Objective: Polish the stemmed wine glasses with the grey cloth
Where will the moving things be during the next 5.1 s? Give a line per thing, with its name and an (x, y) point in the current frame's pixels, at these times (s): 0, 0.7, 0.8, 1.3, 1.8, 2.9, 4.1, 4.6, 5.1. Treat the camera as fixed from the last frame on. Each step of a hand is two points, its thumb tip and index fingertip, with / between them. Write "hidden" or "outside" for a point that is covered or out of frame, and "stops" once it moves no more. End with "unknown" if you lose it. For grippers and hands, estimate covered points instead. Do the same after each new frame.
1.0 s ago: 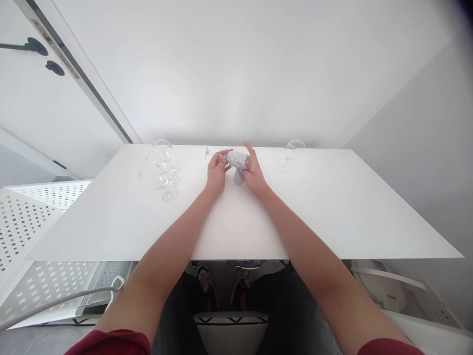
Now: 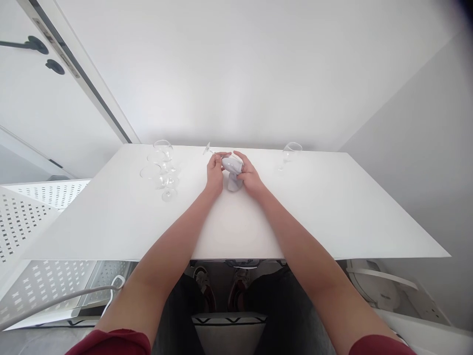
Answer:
grey cloth: (233, 169) (240, 167) (235, 170) (238, 167) (243, 164) (245, 166) (245, 166) (241, 170) (242, 170)
clear stemmed wine glass: (225, 160) (233, 159) (227, 162) (228, 159) (234, 157) (235, 161) (237, 160) (232, 163) (231, 164)
left hand: (220, 153)/(227, 155) (225, 155)/(228, 157) (221, 154)/(225, 155) (220, 152)/(222, 156) (228, 154)/(227, 157) stops
right hand: (239, 177)/(235, 153) (244, 175)/(242, 151) (240, 177)/(236, 155) (242, 175)/(239, 151) (247, 172)/(245, 149) (247, 171)/(245, 151) (248, 171)/(245, 148) (246, 174)/(239, 151) (246, 173)/(238, 153)

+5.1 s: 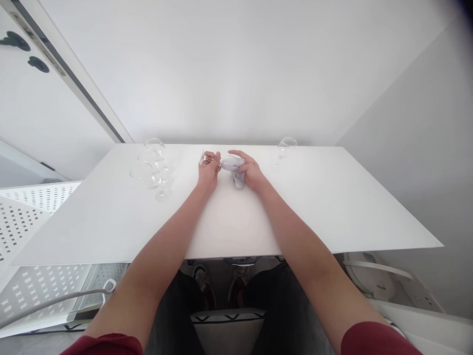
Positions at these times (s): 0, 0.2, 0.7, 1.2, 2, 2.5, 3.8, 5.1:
grey cloth: (236, 168) (239, 165) (236, 167) (249, 163) (245, 153) (241, 156) (246, 161) (247, 166)
clear stemmed wine glass: (224, 162) (230, 158) (227, 160) (239, 157) (236, 155) (236, 162) (241, 167) (243, 168)
left hand: (223, 153)/(216, 160) (227, 154)/(219, 160) (226, 155)/(219, 159) (227, 156)/(227, 157) (235, 162)/(228, 164) (238, 165)/(232, 167) (244, 173)/(236, 174) (239, 175)/(238, 172)
right hand: (240, 170)/(232, 150) (242, 168)/(239, 144) (238, 167)/(235, 148) (252, 149)/(256, 148) (257, 147)/(257, 153) (252, 149)/(246, 144) (245, 156)/(246, 154) (253, 148)/(246, 156)

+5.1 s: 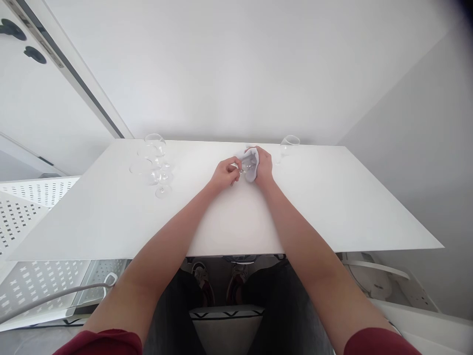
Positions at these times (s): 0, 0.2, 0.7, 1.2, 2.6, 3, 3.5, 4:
grey cloth: (250, 164) (252, 159) (245, 153) (235, 154) (227, 166) (231, 163) (226, 171) (225, 174)
clear stemmed wine glass: (245, 166) (247, 161) (241, 157) (234, 149) (219, 152) stops
left hand: (241, 173)/(241, 170) (246, 167)/(239, 165) (242, 163)/(232, 159) (235, 155)/(230, 157) (219, 145)/(220, 145) (222, 146)/(220, 144) (218, 146)/(220, 144) (215, 145)/(222, 146)
right hand: (257, 145)/(249, 154) (262, 143)/(250, 147) (259, 142)/(244, 150) (244, 148)/(234, 151) (222, 165)/(228, 167) (225, 164)/(230, 164) (224, 164)/(228, 167) (223, 164)/(225, 169)

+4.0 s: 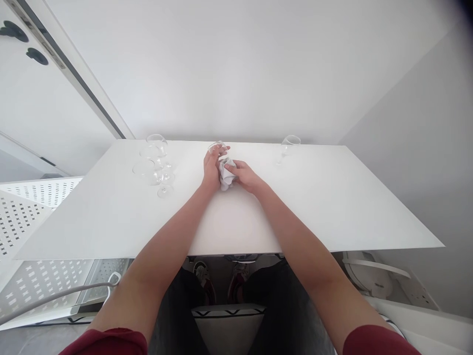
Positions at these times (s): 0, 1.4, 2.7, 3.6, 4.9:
grey cloth: (226, 174) (239, 162) (238, 172) (235, 167) (229, 176)
clear stemmed wine glass: (218, 153) (220, 152) (228, 152) (219, 150) (229, 157)
left hand: (216, 145)/(223, 146) (224, 149)/(215, 143) (229, 152)/(223, 141) (214, 142)/(218, 139) (236, 156)/(225, 137)
right hand: (224, 164)/(225, 168) (247, 148)/(246, 150) (249, 152)/(244, 161) (240, 150)/(237, 160) (232, 180)/(225, 177)

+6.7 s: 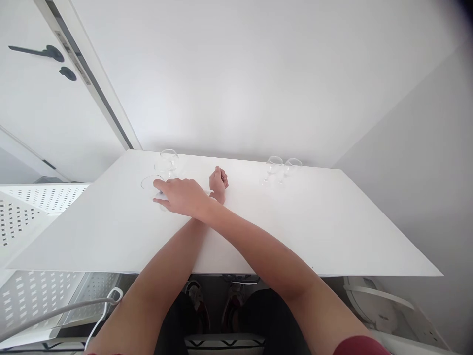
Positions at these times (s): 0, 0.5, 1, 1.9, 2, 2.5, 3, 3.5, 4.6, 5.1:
grey cloth: (160, 195) (244, 187) (240, 184) (234, 181) (236, 181) (241, 184) (237, 175) (234, 177) (235, 181) (236, 180)
clear stemmed wine glass: (153, 185) (242, 158) (228, 168) (218, 166) (216, 166) (222, 168) (225, 170) stops
left hand: (219, 165)/(222, 178) (233, 168)/(235, 167) (218, 161)/(225, 162) (209, 161)/(214, 166) (208, 161)/(212, 166) (214, 162)/(218, 165) (220, 163)/(224, 169) stops
right hand: (154, 199)/(157, 197) (246, 165)/(245, 169) (257, 167)/(244, 169) (245, 183)/(248, 181) (247, 181)/(249, 181) (247, 182)/(245, 165) (235, 191)/(234, 162) (239, 190)/(237, 160) (240, 189)/(237, 167) (241, 188)/(238, 165)

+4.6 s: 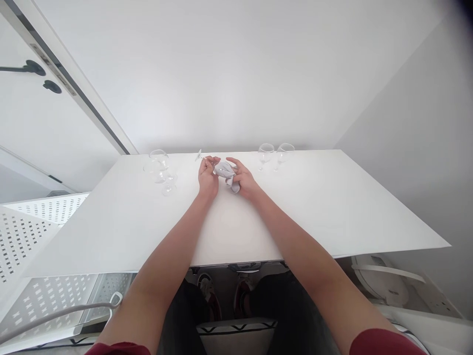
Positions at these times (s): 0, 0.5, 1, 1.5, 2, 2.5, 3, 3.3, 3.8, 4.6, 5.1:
grey cloth: (227, 174) (227, 173) (226, 173) (229, 173) (252, 165) (249, 157) (238, 162) (239, 169) (238, 164) (239, 165) (240, 170)
clear stemmed wine glass: (219, 166) (217, 165) (216, 165) (220, 165) (242, 167) (241, 165) (221, 153) (226, 154) (224, 154) (243, 164) (242, 170)
left hand: (208, 157)/(213, 162) (207, 157)/(213, 160) (205, 157)/(212, 161) (211, 156)/(213, 160) (229, 162)/(236, 171) (238, 172)/(243, 169) (220, 160)/(227, 157) (226, 162)/(232, 159) (222, 160)/(227, 161) (237, 184)/(235, 182) (240, 187)/(231, 188)
right hand: (232, 181)/(227, 159) (233, 180)/(228, 157) (232, 181)/(226, 159) (229, 175)/(228, 156) (248, 158)/(253, 151) (256, 153)/(255, 150) (250, 155)/(247, 159) (249, 155)/(248, 161) (248, 155)/(246, 160) (238, 160)/(247, 154) (242, 160)/(245, 158)

